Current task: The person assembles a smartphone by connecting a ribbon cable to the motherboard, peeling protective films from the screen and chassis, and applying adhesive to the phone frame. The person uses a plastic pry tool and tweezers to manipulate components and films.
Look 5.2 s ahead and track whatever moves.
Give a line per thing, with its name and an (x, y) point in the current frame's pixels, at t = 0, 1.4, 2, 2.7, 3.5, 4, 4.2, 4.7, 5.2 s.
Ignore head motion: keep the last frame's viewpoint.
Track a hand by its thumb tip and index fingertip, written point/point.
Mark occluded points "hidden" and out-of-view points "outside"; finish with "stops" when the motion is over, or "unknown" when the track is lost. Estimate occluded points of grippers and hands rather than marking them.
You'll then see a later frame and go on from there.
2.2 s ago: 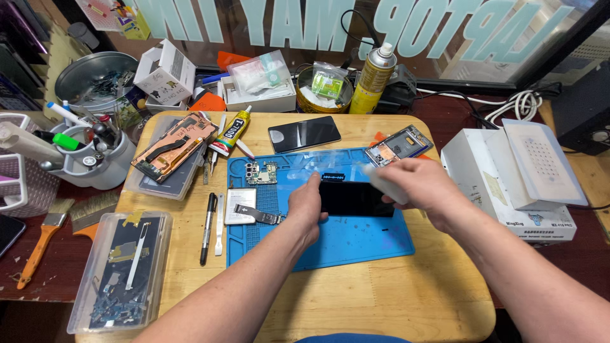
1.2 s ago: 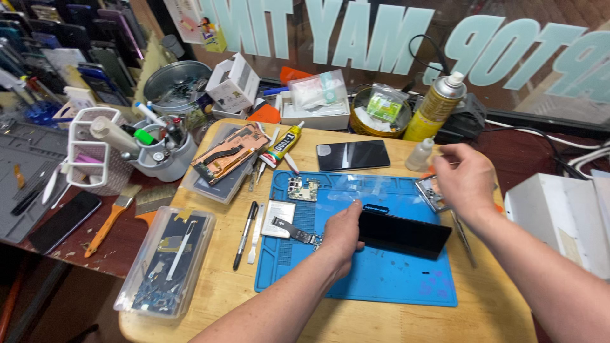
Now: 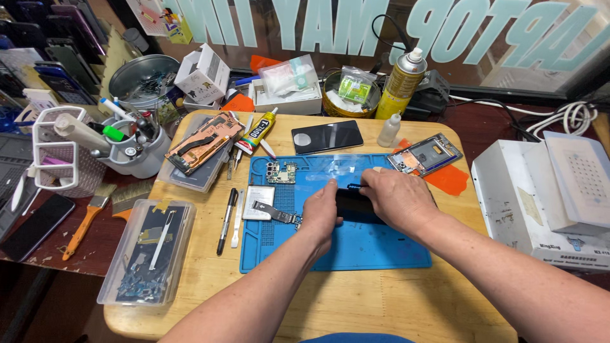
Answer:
black phone screen with ribbon cable: (358, 207) (372, 207) (374, 209) (380, 210) (376, 208) (376, 208) (377, 207) (377, 210) (372, 210)
black razor blade: (356, 187) (386, 189) (386, 190) (391, 192) (387, 193) (387, 194) (388, 192) (388, 193) (382, 193)
clear plastic film piece: hidden hidden hidden hidden (355, 164) (353, 163) (368, 167) (406, 174) (383, 188)
left hand: (333, 181)/(345, 195) (330, 184)/(345, 197) (332, 183)/(346, 199) (340, 185)/(346, 202) (339, 185)/(345, 198) (339, 186)/(345, 199) (338, 185)/(345, 199) (344, 185)/(350, 192) (348, 190)/(347, 195)
right hand: (361, 191)/(368, 189) (389, 193)/(396, 191) (392, 195)/(399, 194) (388, 148)/(404, 123) (365, 163)/(368, 152) (366, 162)/(365, 154) (375, 158)/(367, 154) (416, 170)/(413, 166) (395, 198)/(396, 193)

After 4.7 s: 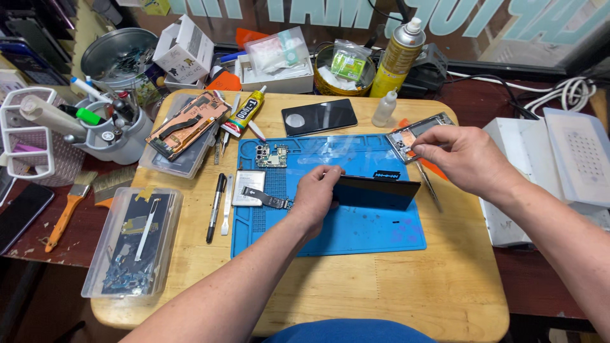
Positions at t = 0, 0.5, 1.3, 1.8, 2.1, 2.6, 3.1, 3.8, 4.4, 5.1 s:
black phone screen with ribbon cable: (374, 192) (369, 193) (383, 194) (387, 194) (386, 194) (379, 195) (379, 194) (374, 194) (368, 197) (348, 192)
black razor blade: (386, 175) (379, 175) (385, 178) (385, 176) (382, 172) (380, 172) (380, 170) (365, 153) (368, 157) (307, 141)
clear plastic film piece: (405, 155) (381, 170) hidden hidden hidden hidden hidden hidden hidden hidden
left hand: (340, 167)/(347, 174) (345, 172)/(344, 177) (378, 179)/(377, 174) (376, 179)/(373, 179) (373, 177)/(370, 179) (370, 177)/(366, 178) (370, 177)/(367, 179) (361, 158)/(361, 166) (363, 163)/(360, 171) (310, 146)/(298, 150)
right hand: (415, 151)/(412, 147) (393, 180)/(394, 175) (393, 173)/(397, 169) (408, 165)/(403, 160) (403, 179)/(401, 169) (389, 184)/(390, 181) (385, 185)/(386, 181) (386, 184)/(388, 181) (377, 186)/(380, 184) (370, 185)/(373, 184)

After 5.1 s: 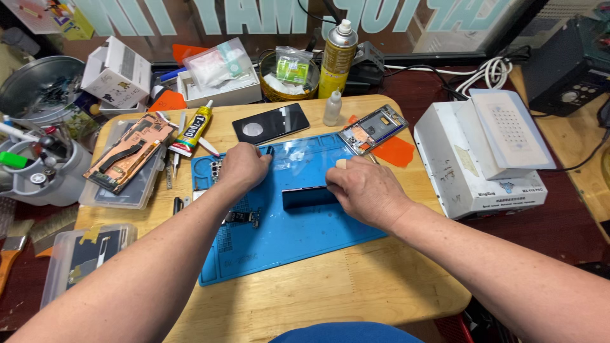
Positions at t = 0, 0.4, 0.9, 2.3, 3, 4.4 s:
black phone screen with ribbon cable: (313, 197) (311, 196) (322, 170) (371, 181) stops
left hand: (272, 157)/(261, 163) (270, 190)/(278, 168) (299, 152)/(303, 132) (374, 167)/(394, 141) stops
right hand: (332, 188)/(336, 186) (331, 185)/(335, 180) (339, 168)/(339, 165) (380, 185)/(382, 185) (379, 184)/(379, 185) (380, 189)/(381, 190)

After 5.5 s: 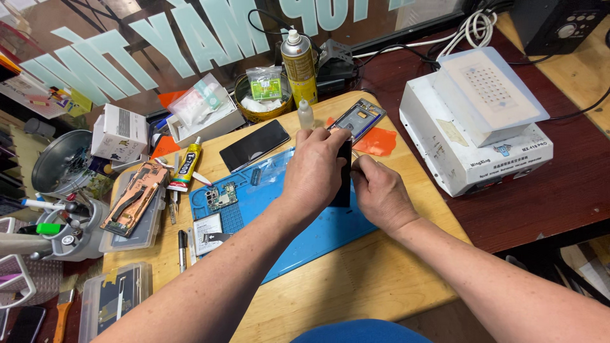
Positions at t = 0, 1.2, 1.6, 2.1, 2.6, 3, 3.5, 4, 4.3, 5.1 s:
black phone screen with ribbon cable: (343, 176) (298, 213) (305, 215) (299, 191) (293, 198) (290, 201) (303, 183) (301, 183) (304, 180) (289, 191)
metal phone chassis frame: (357, 120) (357, 107) (369, 126) (348, 132) stops
orange protective film: (376, 142) (351, 139) (328, 137) stops
clear plastic film piece: hidden hidden hidden hidden (308, 156) (300, 160) hidden hidden hidden (295, 165)
left hand: (339, 161)/(347, 131) (277, 190)/(274, 176) (285, 191)/(282, 177) (281, 172)/(273, 155) (281, 181)/(274, 159) (282, 185)/(275, 160) (295, 181)/(301, 157) (305, 179)/(301, 157) (305, 175)/(302, 152) (267, 170)/(269, 166)
right hand: (354, 172)/(358, 173) (368, 91)/(369, 93) (372, 110)/(374, 111) (334, 140)/(331, 139) (306, 185)/(307, 181) (302, 189)/(306, 188) (313, 185)/(314, 187) (313, 188)/(319, 187) (317, 185)/(322, 185) (304, 172)/(305, 169)

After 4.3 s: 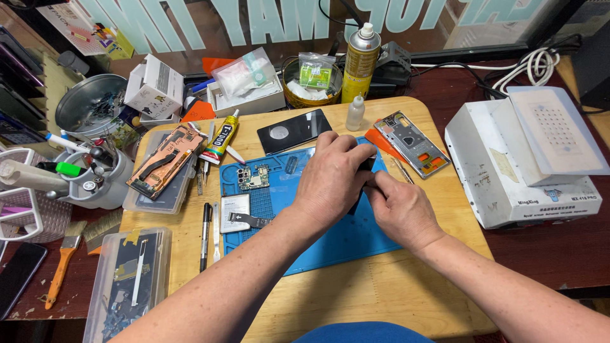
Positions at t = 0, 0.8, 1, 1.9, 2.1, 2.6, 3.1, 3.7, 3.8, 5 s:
black phone screen with ribbon cable: (361, 181) (343, 189) (340, 192) (334, 198) (333, 197) (348, 202) (349, 201) (323, 205) (319, 205) (314, 206)
black razor blade: (291, 165) (291, 165) (291, 165) (291, 165) (291, 165) (291, 165) (286, 157) (299, 186) (295, 188) (281, 190)
clear plastic film piece: hidden (357, 164) (352, 170) hidden hidden (315, 155) hidden hidden hidden hidden
left hand: (368, 177)/(372, 153) (325, 162)/(324, 158) (318, 168)/(318, 164) (313, 175)/(314, 171) (314, 175)/(315, 171) (311, 191)/(314, 180) (311, 194)/(310, 184) (308, 195)/(308, 187) stops
right hand: (370, 189)/(375, 190) (366, 173)/(366, 170) (363, 178)/(363, 174) (348, 183)/(350, 180) (348, 184)/(350, 180) (330, 152)/(327, 145) (303, 158)/(303, 152) (322, 187)/(326, 183) (317, 189)/(320, 185) (309, 190)/(314, 187)

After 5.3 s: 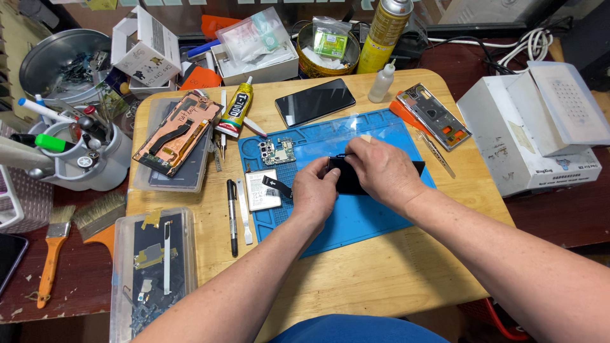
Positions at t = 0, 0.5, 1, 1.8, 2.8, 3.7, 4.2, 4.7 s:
black phone screen with ribbon cable: (352, 179) (357, 179) (372, 181) (369, 178) (376, 174) (373, 178) (362, 179) (372, 178)
small translucent dropper bottle: (381, 83) (381, 83) (381, 83) (384, 144) (401, 137) (382, 87) stops
black razor blade: (341, 157) (352, 159) (351, 148) (349, 147) (350, 146) (342, 146) stops
left hand: (338, 171)/(340, 162) (341, 171)/(342, 161) (341, 167)/(341, 157) (348, 166)/(339, 157) (347, 168)/(340, 159) (347, 170)/(338, 150) (346, 171)/(340, 157) (347, 172)/(343, 162)
right hand: (347, 160)/(354, 155) (352, 162)/(357, 156) (361, 158)/(365, 117) (378, 155)/(386, 127) (393, 143)/(395, 124) (352, 144)/(351, 136) (350, 156)/(355, 151) (343, 154)/(350, 155)

